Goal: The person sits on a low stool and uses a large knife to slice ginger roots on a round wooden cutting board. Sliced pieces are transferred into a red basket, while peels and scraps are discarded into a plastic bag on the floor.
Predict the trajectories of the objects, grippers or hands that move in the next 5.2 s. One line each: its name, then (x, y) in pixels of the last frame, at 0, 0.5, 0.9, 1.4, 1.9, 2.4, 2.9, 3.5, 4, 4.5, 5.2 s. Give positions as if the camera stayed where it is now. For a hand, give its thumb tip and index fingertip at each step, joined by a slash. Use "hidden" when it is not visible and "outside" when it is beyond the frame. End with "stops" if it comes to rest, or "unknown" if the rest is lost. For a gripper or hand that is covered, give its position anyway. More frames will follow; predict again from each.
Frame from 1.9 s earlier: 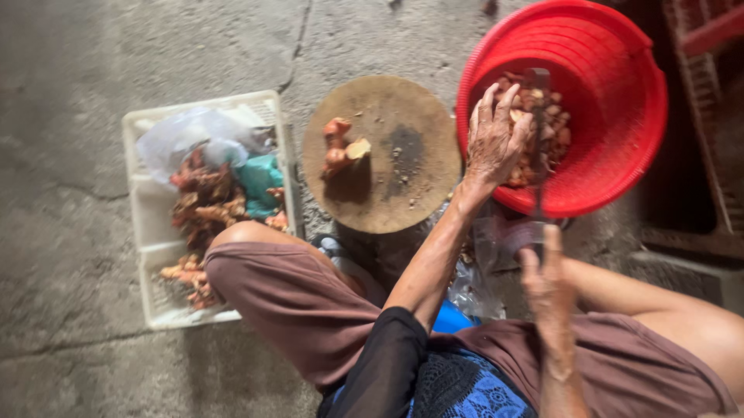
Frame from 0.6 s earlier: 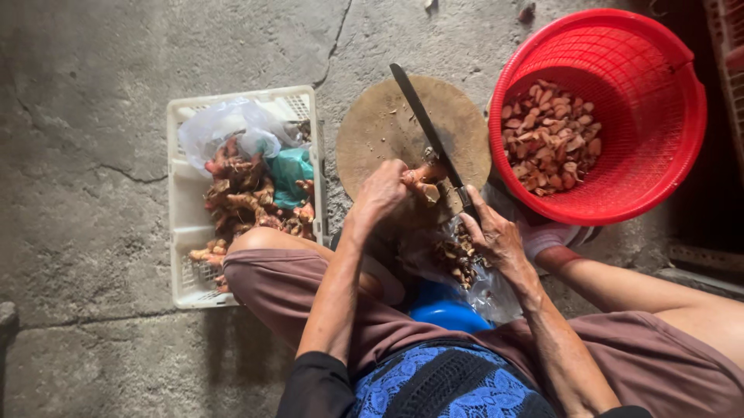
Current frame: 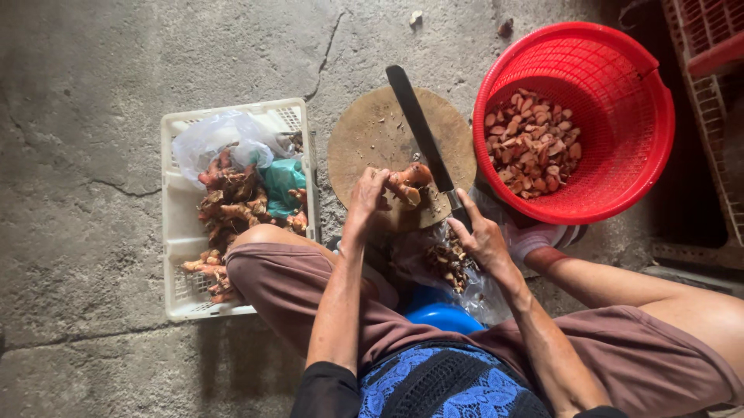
left hand: (386, 176)/(390, 173) (389, 186)/(395, 172) (393, 174)/(398, 171) (389, 193)/(390, 172) (383, 176)/(387, 179) (383, 171)/(389, 175) (389, 185)/(389, 168) (393, 187)/(392, 174) (389, 178)/(392, 176) (392, 186)/(392, 173) (386, 176)/(391, 172)

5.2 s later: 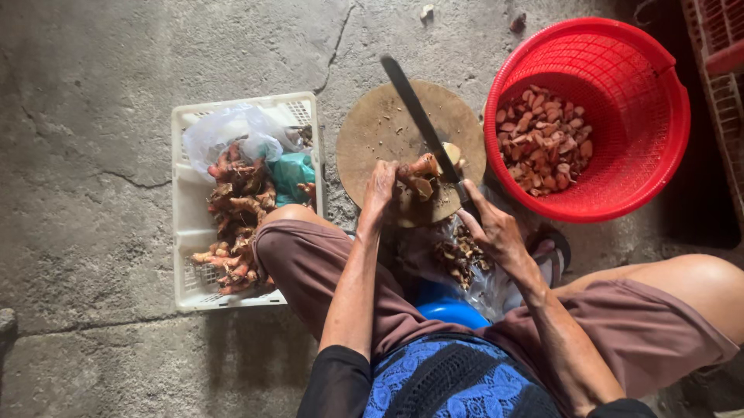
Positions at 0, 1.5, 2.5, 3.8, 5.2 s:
large black-bladed knife: (432, 139) (432, 151) (432, 153) (439, 159) (439, 157)
left hand: (395, 173)/(399, 169) (400, 177)/(400, 171) (400, 173)/(401, 166) (420, 203)/(416, 184) (259, 278)/(261, 275)

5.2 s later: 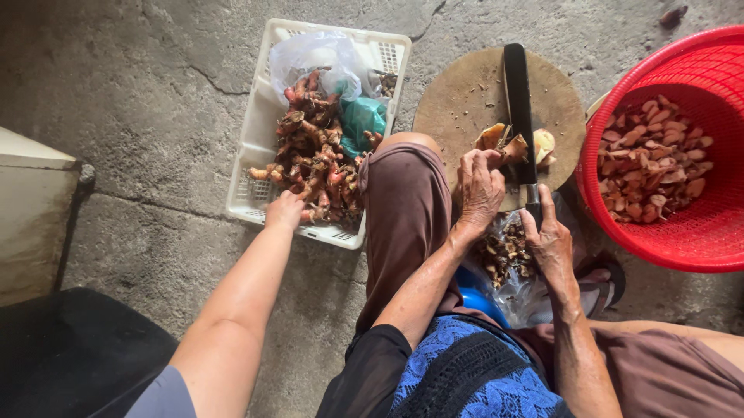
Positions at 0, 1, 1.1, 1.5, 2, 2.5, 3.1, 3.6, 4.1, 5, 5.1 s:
large black-bladed knife: (523, 139) (530, 127) (530, 130) (538, 127) (542, 127) (540, 131) (543, 137) (544, 107) (556, 116) (480, 148) (480, 146)
reddish knobby ginger root: (502, 147) (521, 148) stops
large pale branched ginger root: (270, 173) (270, 173) (270, 173) (266, 164) (253, 156) (273, 128) (413, 93) (478, 139) (468, 141) (409, 143) (405, 134)
left hand: (303, 206)/(305, 204) (274, 262)/(263, 255) (273, 252)/(266, 242) (280, 166)/(270, 159) (259, 171)/(245, 168) (244, 165)/(236, 143) (395, 128)/(384, 121) (458, 177)/(442, 164) (453, 176)/(437, 160) (387, 164)/(400, 166) (380, 161)/(393, 160)
right hand: (523, 214)/(545, 186) (528, 211)/(551, 183) (527, 210)/(550, 181) (534, 207)/(557, 179) (536, 206)/(560, 180) (532, 207)/(555, 181) (533, 211)/(557, 185) (534, 205)/(566, 173) (522, 222)/(552, 201) (494, 216)/(508, 185) (493, 214)/(508, 183)

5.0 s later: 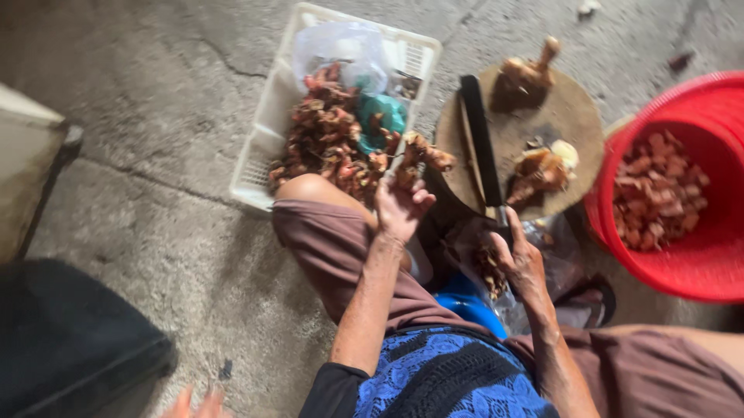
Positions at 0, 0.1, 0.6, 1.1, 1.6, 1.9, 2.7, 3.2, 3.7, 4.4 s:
large black-bladed knife: (487, 168) (487, 166) (487, 168) (484, 126) (473, 128) (479, 129) (481, 141) (481, 131) (478, 170) (489, 174)
large pale branched ginger root: (418, 156) (416, 146) (333, 120) (243, 131) (119, 321) (72, 354) hidden hidden hidden hidden
pale ginger chunk with a stalk: (529, 72) (529, 72) (529, 72) (529, 72) (529, 72) (529, 72) (538, 70) (472, 28) hidden hidden
left hand: (393, 174)/(406, 177) (388, 170)/(401, 171) (320, 165)/(331, 151) (260, 186)/(263, 178) (147, 336)/(143, 294) (125, 373)/(113, 332) (514, 79)/(532, 55) (452, 43)/(463, 52) (54, 271)/(32, 231) outside
right hand: (494, 237)/(511, 208) (493, 236)/(511, 207) (494, 235)/(511, 207) (496, 238)/(514, 209) (494, 242)/(510, 213) (499, 244)/(515, 215) (504, 254)/(518, 220) (509, 252)/(523, 220) (491, 245)/(506, 215) (497, 245)/(514, 217)

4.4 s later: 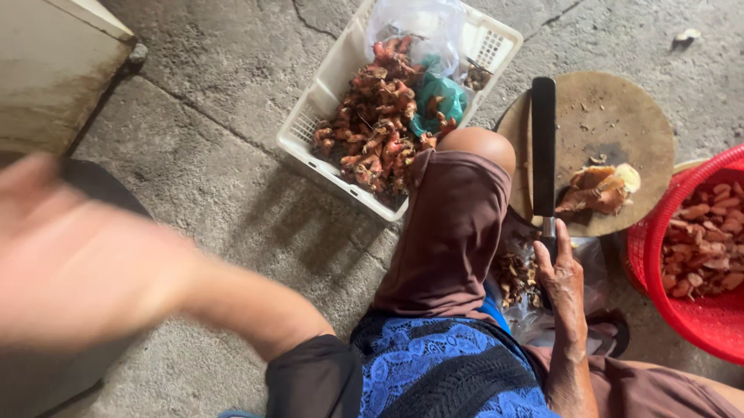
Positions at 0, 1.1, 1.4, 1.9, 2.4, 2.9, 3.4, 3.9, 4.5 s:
large black-bladed knife: (544, 174) (598, 163) (669, 217) (638, 202) (602, 267) (670, 288) (640, 220) (654, 173) (620, 178)
reddish knobby ginger root: (594, 192) (594, 192) (590, 196) (558, 150) (556, 155) (556, 155) (555, 152) (590, 206) (595, 207)
left hand: (81, 162)/(83, 123) (542, 163)/(544, 163) (585, 222)/(582, 181) (550, 157)/(562, 131) (630, 205)/(640, 175) outside (534, 148)/(530, 135) (565, 196)/(563, 185) (593, 202)/(564, 180)
right hand: (537, 246)/(559, 222) (569, 266)/(607, 244) (615, 290)/(660, 278) (595, 287)/(637, 271) (574, 325)/(602, 308) (622, 337)/(666, 326) (596, 303)/(633, 285) (612, 269)/(656, 247) (589, 265)/(623, 240)

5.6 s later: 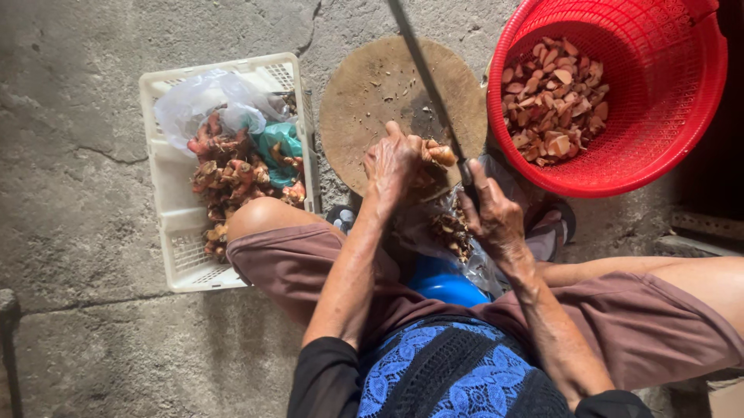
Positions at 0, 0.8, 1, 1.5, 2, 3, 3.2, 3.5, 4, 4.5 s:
large black-bladed knife: (436, 99) (427, 122) (433, 89) (425, 100) (424, 104) (408, 136) (419, 123) (465, 107) (461, 120) (477, 107)
reddish knobby ginger root: (430, 154) (418, 151) (416, 148) (415, 149) (418, 152) (412, 162) (386, 157) (374, 149) (353, 136) (353, 136)
single ginger slice: hidden hidden hidden hidden hidden (424, 142) (424, 142) (424, 142) (418, 148) (392, 140)
left hand: (417, 149)/(414, 145) (407, 135)/(395, 132) (399, 135)/(381, 136) (397, 134)/(385, 133) (397, 138)/(388, 136) (398, 140)/(396, 146) (362, 132)/(362, 139) (374, 124)/(374, 109) (409, 154)/(405, 149) (438, 171)/(431, 144)
right hand: (460, 196)/(473, 161) (455, 201)/(464, 165) (464, 197)/(478, 160) (461, 199)/(473, 162) (459, 198)/(470, 161) (449, 204)/(452, 168) (449, 201)/(457, 165) (483, 209)/(500, 172) (481, 217)/(498, 180) (494, 210)/(514, 175)

